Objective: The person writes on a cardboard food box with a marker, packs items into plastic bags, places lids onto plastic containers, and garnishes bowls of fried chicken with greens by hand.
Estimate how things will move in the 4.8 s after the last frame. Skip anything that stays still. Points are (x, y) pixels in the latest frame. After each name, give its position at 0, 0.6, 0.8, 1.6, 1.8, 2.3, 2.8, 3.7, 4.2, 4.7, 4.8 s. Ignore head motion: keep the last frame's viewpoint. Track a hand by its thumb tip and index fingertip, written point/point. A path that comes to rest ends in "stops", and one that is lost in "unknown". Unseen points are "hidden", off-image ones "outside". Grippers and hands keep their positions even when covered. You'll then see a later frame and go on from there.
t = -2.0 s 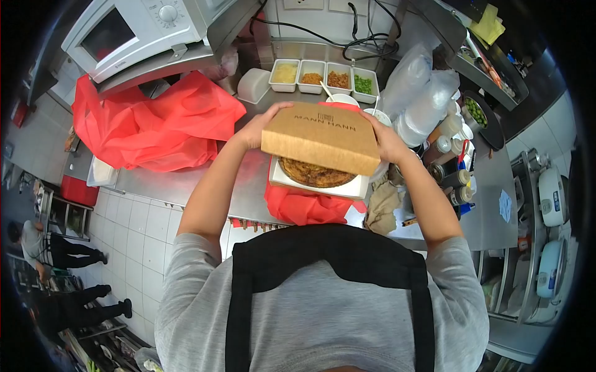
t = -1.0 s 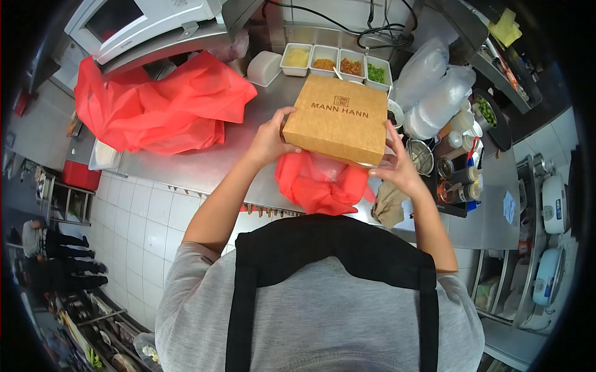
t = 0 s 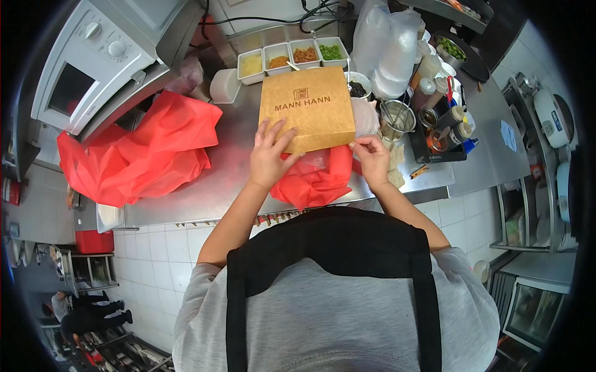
brown Mann Hann cardboard food box: (306, 109) (309, 107) (310, 110) (312, 126) (321, 128) (329, 129) (326, 123) (316, 121) (315, 117) (328, 136) (325, 131)
left hand: (300, 154)/(295, 131) (284, 143)/(274, 118) (291, 153)/(280, 121) (306, 171)/(288, 153) (319, 175)/(300, 158) (328, 171)/(309, 156) (326, 167)/(305, 153) (323, 163)/(304, 148) (325, 161)/(305, 146) (295, 172)/(266, 157) (307, 179)/(288, 155)
right hand: (352, 145)/(354, 143) (351, 119)/(354, 117) (353, 120)/(356, 116) (477, 119)/(478, 125) (470, 128)/(468, 138) (485, 146)/(480, 146) (482, 154)/(478, 156) (344, 137)/(343, 148) (350, 129)/(348, 125) (358, 121)/(345, 116) (350, 106)/(343, 106)

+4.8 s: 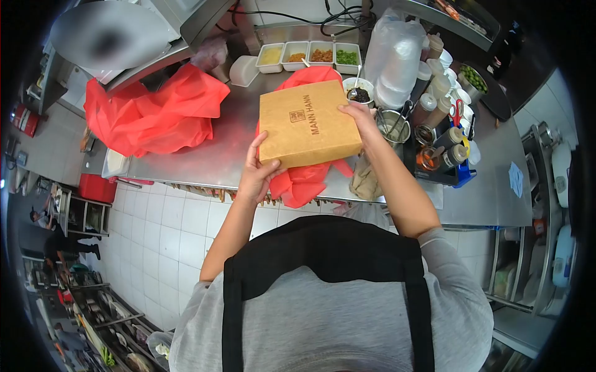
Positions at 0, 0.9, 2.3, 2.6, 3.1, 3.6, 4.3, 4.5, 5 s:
brown Mann Hann cardboard food box: (309, 123) (313, 125) (312, 120) (307, 120) (302, 117) (306, 120) (312, 161) (308, 139) (304, 122)
left hand: (278, 160)/(268, 136) (307, 165)/(291, 152) (308, 158)/(292, 144) (308, 160)/(294, 147) (307, 160)/(297, 147) (326, 175)/(315, 154) (260, 178)/(268, 133) (262, 173)/(252, 134) (291, 150)/(257, 133)
right hand: (340, 106)/(337, 106) (469, 159)/(466, 170) (350, 153)/(345, 161) (330, 142)/(326, 151) (330, 144)/(337, 153) (329, 133)/(328, 125) (332, 100)/(317, 114) (347, 69)/(340, 76) (484, 147)/(485, 151)

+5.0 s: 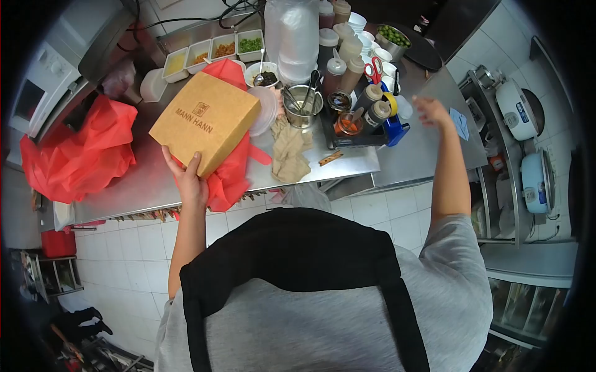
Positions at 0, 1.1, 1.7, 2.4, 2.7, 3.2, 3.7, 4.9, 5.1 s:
left hand: (197, 154)/(165, 147) (214, 158)/(189, 146) (202, 156)/(180, 149) (193, 151)/(182, 149) (193, 150)/(183, 149) (188, 167)/(166, 156) (182, 166)/(177, 158) (153, 129)/(148, 108) (130, 167)/(125, 152)
right hand: (411, 97)/(414, 102) (405, 138)/(401, 137) (301, 128)/(296, 137) (225, 127)/(229, 136) (227, 125)/(236, 121) (231, 113)/(240, 104) (236, 72)/(241, 63) outside (427, 4)/(421, 1)

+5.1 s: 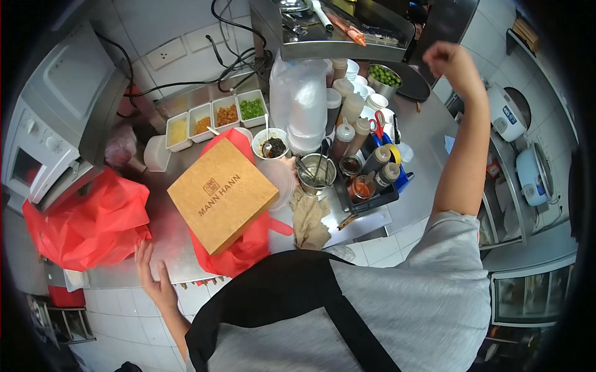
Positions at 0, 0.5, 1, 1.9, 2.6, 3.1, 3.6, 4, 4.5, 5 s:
black marker: hidden hidden (366, 182) (184, 164) (192, 161) (199, 155) (202, 153) (204, 151) (205, 150) (191, 203)
black marker cap: hidden hidden (348, 195) (213, 266) (213, 264) (212, 265) (212, 266) (212, 264) (211, 265) (187, 240)
left hand: (160, 260)/(152, 245) (210, 256)/(199, 241) (301, 234)/(285, 200) (220, 271)/(212, 257) (219, 269)/(211, 256) (219, 270)/(210, 256) (220, 270)/(209, 255) (220, 269)/(209, 253) (219, 269)/(209, 255) (195, 245)/(188, 238)
right hand: (432, 61)/(427, 59) (399, 133)/(403, 128) (397, 169)/(351, 169) (171, 157)/(181, 161) (180, 155)/(188, 158) (187, 149)/(194, 154) (190, 148)/(198, 152) (193, 145)/(200, 150) (195, 141)/(201, 146) (177, 196)/(185, 199)

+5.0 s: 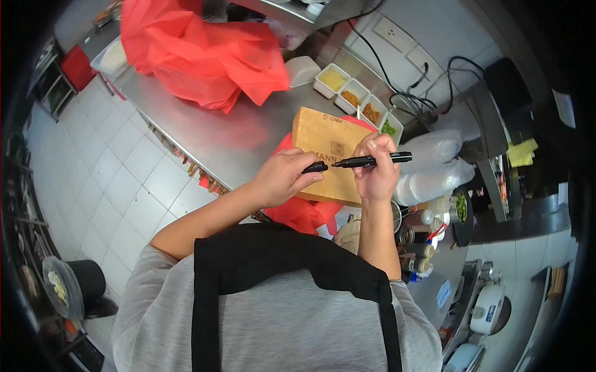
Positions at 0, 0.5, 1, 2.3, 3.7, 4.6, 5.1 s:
brown Mann Hann cardboard food box: (333, 155) (333, 155) (333, 155) (332, 159) (191, 112) (160, 99) (212, 82)
black marker: (372, 160) (400, 243) (466, 262) hidden hidden hidden hidden
black marker cap: (316, 167) (379, 229) (458, 252) hidden hidden hidden hidden
red carrier bag: (229, 65) (229, 65) (229, 65) (229, 65) (216, 46) (239, 46) (205, 50)
left hand: (321, 180)/(315, 167) (381, 243)/(385, 229) (431, 251)/(447, 206) (300, 167)/(292, 165) (138, 24)/(144, 10) (161, 42)/(162, 40) (135, 88)/(142, 86)
right hand: (371, 143)/(372, 152) (399, 249)/(411, 253) (465, 266)/(470, 265) (472, 263)/(477, 256) (233, 91)/(215, 90) (189, 60)/(177, 61) (234, 57)/(223, 60)

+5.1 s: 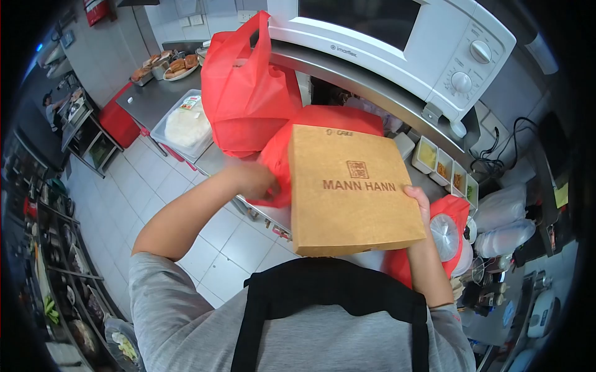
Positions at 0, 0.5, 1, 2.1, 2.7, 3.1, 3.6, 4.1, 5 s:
brown Mann Hann cardboard food box: (356, 190) (334, 206) (297, 199) (403, 212) (411, 207) (385, 203) (316, 166) (339, 138) (358, 147)
red carrier bag: (312, 135) (320, 129) (323, 121) (317, 154) (321, 167) (297, 159) (284, 137) (307, 149) (324, 155)
left hand: (268, 198)/(272, 192) (283, 118)/(283, 112) (273, 89)/(271, 87) (342, 231)/(346, 226) (313, 193)/(314, 181) (276, 131)/(281, 100) (234, 113)/(243, 94) (260, 43)/(264, 23) (268, 6)/outside
right hand: (408, 188)/(384, 180) (393, 188)/(365, 183) (361, 173)/(333, 173) (457, 221)/(436, 201) (463, 213)/(438, 194) (447, 199)/(419, 182) (366, 164)/(341, 157) (377, 135)/(363, 132) (455, 154)/(440, 135)

